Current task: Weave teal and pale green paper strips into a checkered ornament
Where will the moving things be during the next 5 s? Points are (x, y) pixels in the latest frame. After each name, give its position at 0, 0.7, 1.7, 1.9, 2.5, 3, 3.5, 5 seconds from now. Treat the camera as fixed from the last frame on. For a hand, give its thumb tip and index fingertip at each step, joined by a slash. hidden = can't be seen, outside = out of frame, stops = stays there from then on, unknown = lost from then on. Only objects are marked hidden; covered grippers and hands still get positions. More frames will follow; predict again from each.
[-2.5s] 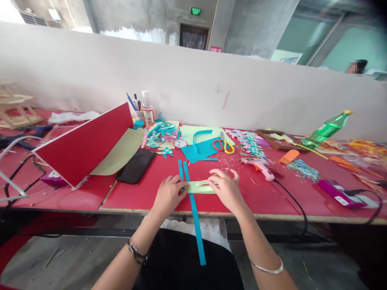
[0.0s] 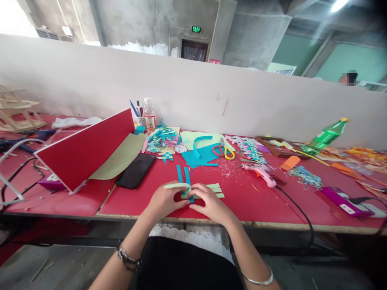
pale green paper strip: (178, 185) (198, 176) (201, 183) (196, 179) (201, 179) (203, 184) (203, 187) (202, 189)
left hand: (188, 199)/(189, 189) (183, 198)/(187, 194) (183, 196)/(186, 191) (183, 196)/(186, 192) (183, 196)/(184, 193) (189, 209)/(191, 199) (189, 208)/(191, 199) (185, 192)/(187, 183)
right hand: (191, 205)/(189, 198) (191, 198)/(188, 190) (192, 198)/(189, 192) (192, 198)/(186, 189) (194, 199)/(187, 194) (196, 190)/(188, 189) (190, 185)/(190, 182) (197, 189)/(193, 186)

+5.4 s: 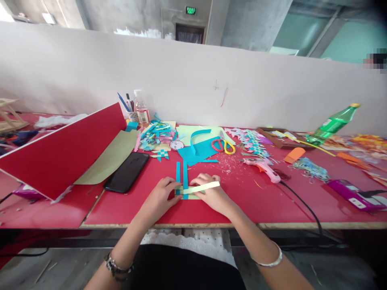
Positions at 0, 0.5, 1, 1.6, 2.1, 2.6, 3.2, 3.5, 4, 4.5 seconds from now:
pale green paper strip: (200, 188) (203, 192) (202, 191) (190, 191) (187, 190) stops
right hand: (194, 190)/(191, 188) (198, 203)/(197, 177) (217, 192)/(221, 178) (189, 203)/(188, 191) (189, 203)/(186, 190) (186, 199)/(185, 189) stops

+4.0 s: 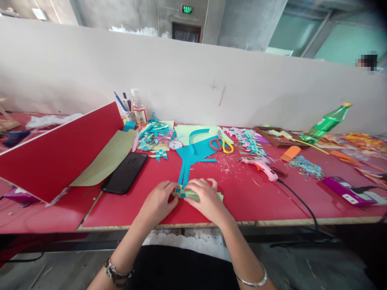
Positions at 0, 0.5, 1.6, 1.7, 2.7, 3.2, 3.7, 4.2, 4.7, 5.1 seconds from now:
woven teal and pale green paper piece: (186, 194) (186, 193) (195, 193) stops
pale green paper strip: (186, 191) (186, 190) (199, 189) (199, 190) (199, 190) (200, 190) (199, 190) (198, 190) (199, 190) (196, 187)
left hand: (174, 195)/(180, 188) (174, 196)/(181, 190) (180, 200)/(187, 193) (180, 200)/(187, 194) (184, 208)/(190, 201) (184, 209)/(191, 201) (182, 201)/(189, 197) (181, 204)/(189, 195) stops
right hand: (186, 197)/(185, 191) (185, 197)/(184, 190) (197, 197)/(195, 190) (198, 196)/(195, 190) (198, 197)/(194, 191) (198, 197)/(194, 192) (198, 197)/(196, 193) (198, 196)/(195, 190) (198, 197)/(195, 189) (196, 193)/(194, 187)

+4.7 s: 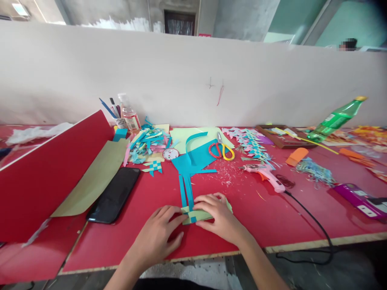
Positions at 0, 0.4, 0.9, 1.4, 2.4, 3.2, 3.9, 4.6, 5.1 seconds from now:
pale green paper strip: (198, 213) (194, 210) (204, 206) (204, 206) (202, 204) (203, 206) (206, 207) (208, 206) (210, 205)
left hand: (179, 231)/(189, 219) (179, 233)/(188, 222) (180, 241)/(194, 222) (180, 241)/(193, 221) (179, 243)/(191, 223) (179, 244)/(191, 223) (180, 244)/(190, 222) (181, 243)/(192, 224) (189, 223)/(192, 221)
right hand: (197, 222)/(193, 211) (194, 220)/(192, 210) (217, 206)/(212, 200) (212, 209)/(210, 199) (203, 200)/(205, 201) (201, 205)/(205, 208) (203, 204)/(211, 207) (225, 212)/(223, 210) (214, 211)/(225, 193)

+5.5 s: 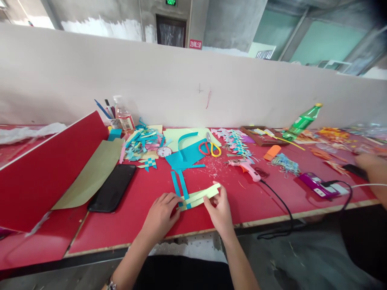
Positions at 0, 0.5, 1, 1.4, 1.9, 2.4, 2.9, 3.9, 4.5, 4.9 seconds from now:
pale green paper strip: (201, 193) (200, 193) (201, 193) (201, 194) (196, 196) (196, 196) (192, 199) (192, 198) (192, 197) (209, 191)
right hand: (205, 196)/(214, 182) (207, 196)/(213, 184) (209, 196)/(214, 181) (210, 196)/(216, 181) (204, 205)/(198, 191) (198, 207)/(190, 192) (191, 207)/(185, 200) (192, 207)/(184, 192) (189, 199)/(183, 193) (181, 190)/(180, 172)

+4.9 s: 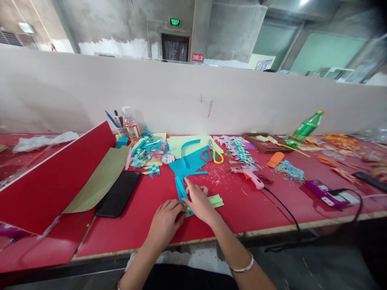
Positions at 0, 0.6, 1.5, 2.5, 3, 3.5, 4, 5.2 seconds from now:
woven teal and pale green paper piece: (190, 209) (193, 213) (191, 217) stops
long teal paper strip: (183, 190) (186, 197) stops
pale green paper strip: (212, 197) (197, 207) (196, 214) (194, 213) stops
left hand: (182, 214)/(185, 213) (180, 219)/(185, 218) (181, 222)/(185, 220) stops
right hand: (185, 196)/(183, 178) (197, 210)/(190, 194) (194, 222)/(190, 218) (191, 224)/(187, 217) (193, 223)/(188, 216) (192, 223)/(186, 214) (193, 223)/(186, 214) (193, 225)/(187, 209)

